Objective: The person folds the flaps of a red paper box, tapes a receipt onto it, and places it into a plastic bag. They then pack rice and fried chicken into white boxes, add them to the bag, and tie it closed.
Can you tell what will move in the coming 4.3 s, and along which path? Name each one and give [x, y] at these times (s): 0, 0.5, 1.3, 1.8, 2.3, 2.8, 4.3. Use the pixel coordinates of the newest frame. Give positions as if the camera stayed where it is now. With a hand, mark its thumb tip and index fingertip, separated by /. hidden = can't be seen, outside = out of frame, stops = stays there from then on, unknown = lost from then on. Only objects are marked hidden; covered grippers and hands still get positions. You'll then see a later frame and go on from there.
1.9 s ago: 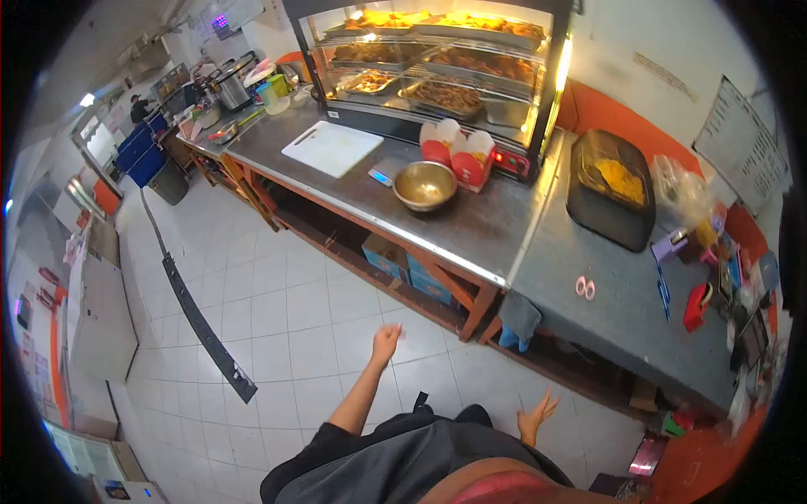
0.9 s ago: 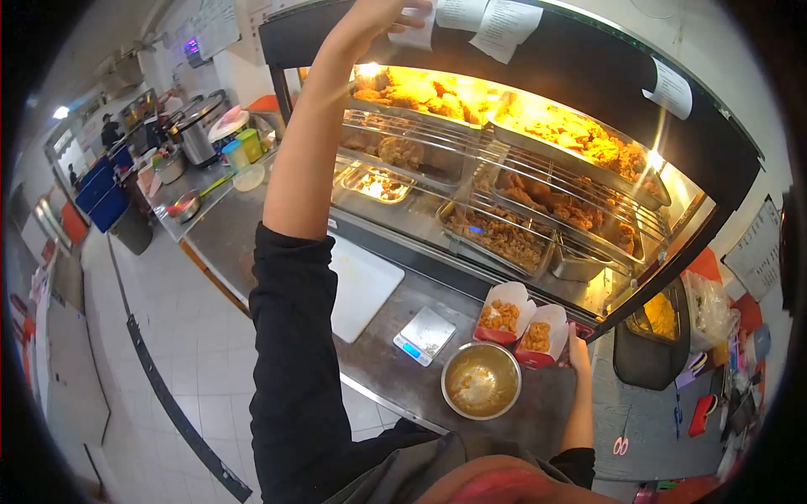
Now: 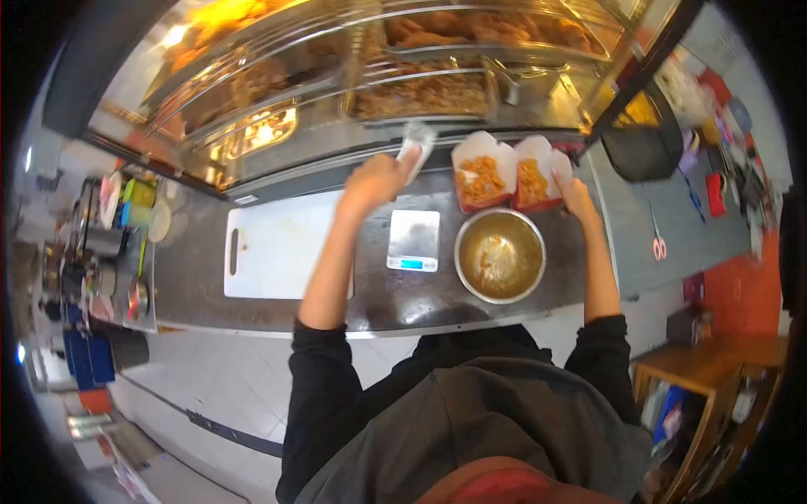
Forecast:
red paper food box: [538, 176] [567, 189] [686, 206] [694, 181] stops
red paper food box: [482, 173] [490, 168] [679, 204] [685, 188] stops
white paper receipt: [416, 145] [445, 155] [663, 185] [738, 185] [749, 199] [707, 214] [706, 210]
blue pen: [696, 205] [696, 205] [696, 205] [696, 205] [694, 203] [693, 201] [713, 235]
left hand: [418, 144]/[403, 178] [470, 159]/[455, 167] [674, 187]/[664, 196] [742, 179]/[734, 183] [751, 198]/[744, 201] [697, 219]/[694, 210] [707, 221]/[708, 224]
right hand: [552, 169]/[559, 191] [599, 181]/[597, 198] [704, 205]/[696, 222] [756, 194]/[739, 183] [764, 202]/[746, 193] [713, 226]/[711, 217] [708, 225]/[710, 204]

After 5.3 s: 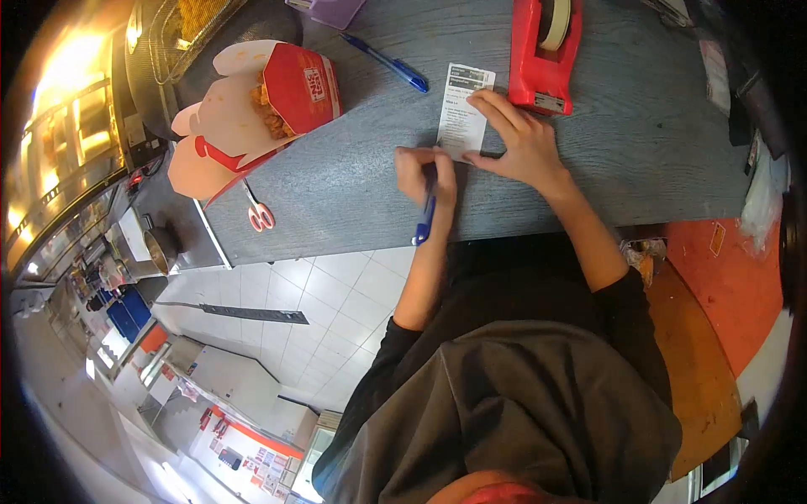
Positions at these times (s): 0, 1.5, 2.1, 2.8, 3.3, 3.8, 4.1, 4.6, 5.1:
red paper food box: [277, 94] [328, 173] [322, 201] [316, 202] [320, 203] [316, 205] [319, 203] [321, 199] [327, 198]
white paper receipt: [464, 111] [446, 108] stops
blue pen: [426, 209] [401, 188] stops
left hand: [449, 152]/[443, 158] [271, 221]/[287, 164] [298, 252]/[299, 223] [306, 217]/[311, 216] [313, 202]/[312, 208] [307, 200]/[304, 210] [296, 183]/[281, 187] [284, 185]/[275, 184] [281, 189]/[272, 184]
right hand: [474, 152]/[475, 101] [352, 124]/[332, 104] [358, 187]/[345, 181] [315, 198]/[298, 179] [317, 202]/[297, 187] [314, 201]/[294, 186] [315, 200]/[288, 178] [360, 228]/[284, 179] [360, 227]/[291, 179]

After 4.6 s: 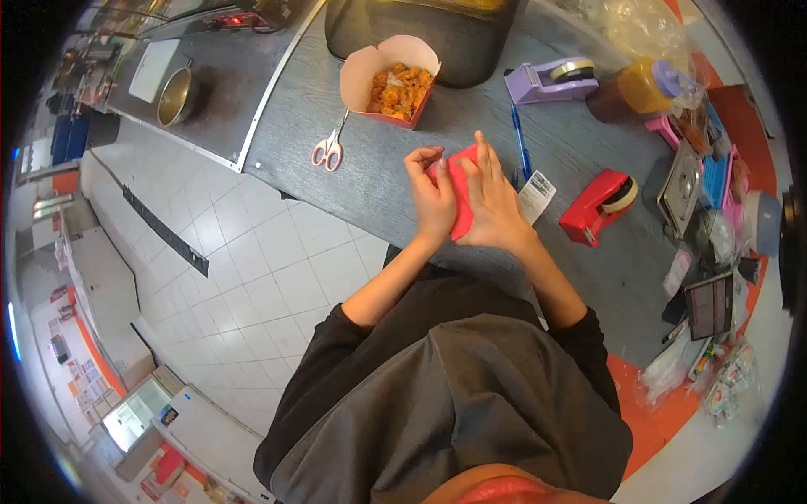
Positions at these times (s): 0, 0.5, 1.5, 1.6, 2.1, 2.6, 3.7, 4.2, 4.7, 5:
red paper food box: [459, 192] [466, 192] [476, 178] [493, 158] [518, 133] stops
red paper food box: [392, 84] [392, 84] [392, 84] [392, 84] [396, 165] [398, 183] [401, 187] [407, 193] [403, 185] [410, 182]
left hand: [440, 160]/[431, 152] [437, 161]/[435, 152] [435, 152]/[400, 141] [426, 134]/[356, 127] [343, 181]/[363, 114] [335, 164]/[366, 142] [379, 196]/[388, 183] [401, 178]/[394, 172] [397, 134]/[390, 118] [393, 139]/[386, 116]
right hand: [458, 228]/[463, 161] [460, 228]/[468, 165] [475, 213]/[483, 163] [479, 193]/[503, 145] [457, 158]/[446, 129] [464, 199]/[444, 166] [411, 206]/[412, 184] [414, 177]/[404, 161] [415, 181]/[422, 146] [530, 219]/[552, 218]

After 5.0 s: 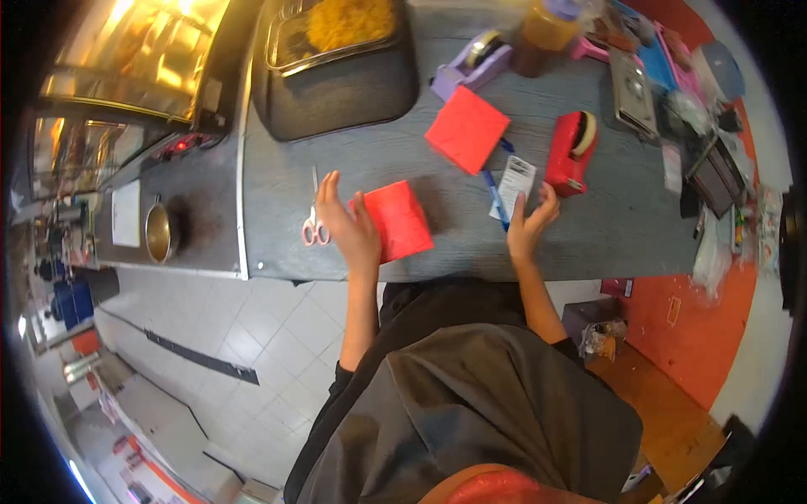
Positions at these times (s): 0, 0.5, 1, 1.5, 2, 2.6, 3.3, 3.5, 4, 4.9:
red paper food box: [467, 130] [467, 130] [467, 130] [460, 128] [451, 122] [392, 224] [680, 261] [691, 249] [677, 238] [678, 235]
red paper food box: [396, 220] [396, 220] [396, 220] [396, 220] [396, 220] [357, 236] [559, 227] [601, 227] [669, 227] [667, 231]
white paper receipt: [513, 188] [620, 235] [534, 137] [473, 137] [460, 130] [398, 228] [669, 252] [685, 240] [681, 239] [690, 239]
left hand: [361, 193]/[345, 176] [585, 174]/[562, 141] [541, 217]/[528, 184] [461, 123]/[452, 78] [424, 107]/[418, 89] [338, 229]/[353, 198] unknown
right hand: [515, 199]/[533, 188] [617, 241]/[645, 237] [547, 154]/[547, 126] [479, 149]/[491, 126] [478, 143]/[475, 111] [433, 218]/[413, 181] [703, 254]/[685, 228] [709, 252]/[697, 228] [691, 238]/[686, 218] [693, 253]/[696, 235]

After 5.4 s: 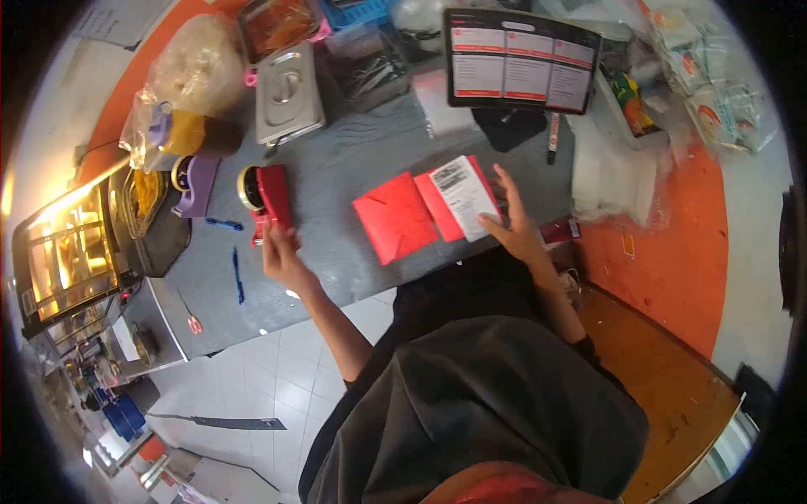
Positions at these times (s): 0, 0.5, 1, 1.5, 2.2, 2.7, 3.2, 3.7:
clear plastic bag: hidden hidden [617, 195] [618, 189] [664, 214] [685, 228] [613, 206] [572, 220]
left hand: [286, 229]/[273, 217] [477, 194]/[436, 129] [615, 221]/[621, 197] [610, 211]/[616, 186] [616, 213]/[620, 174] [650, 221]/[661, 205] [570, 196]/[568, 197] [477, 231]/[476, 233]
right hand: [482, 216]/[495, 168] [494, 222]/[497, 176] [629, 182]/[627, 177] [626, 181]/[626, 176] [690, 211]/[686, 201] [711, 172]/[707, 148] [675, 193]/[681, 184] [663, 210]/[663, 213]

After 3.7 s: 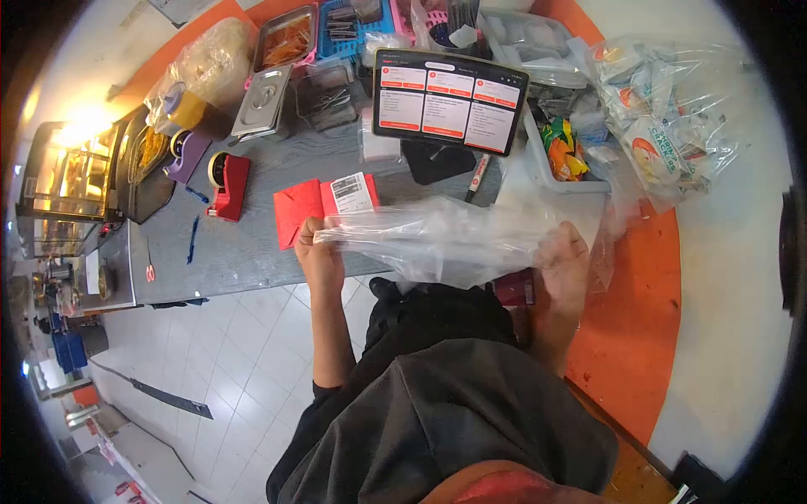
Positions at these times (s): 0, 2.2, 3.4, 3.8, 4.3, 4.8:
red paper food box: [351, 195] [351, 195] [351, 195] [351, 195] [362, 193] [438, 221]
white paper receipt: [352, 195] [352, 195] [352, 195] [352, 195] [368, 197] [438, 224]
clear plastic bag: [441, 239] [445, 232] [416, 215] [438, 223] [428, 226] [427, 223]
wrapped black plastic cutlery: hidden hidden [482, 142] [445, 227] [425, 223] [425, 223]
left hand: [335, 225]/[335, 226] [408, 270]/[427, 251] [489, 177]/[477, 141] [438, 245]/[439, 231] [358, 219]/[366, 162] [440, 251]/[439, 194]
right hand: [549, 240]/[554, 246] [480, 228]/[472, 225] [513, 123]/[503, 114] [489, 214]/[483, 195] [471, 211]/[466, 190] [475, 161]/[461, 173]

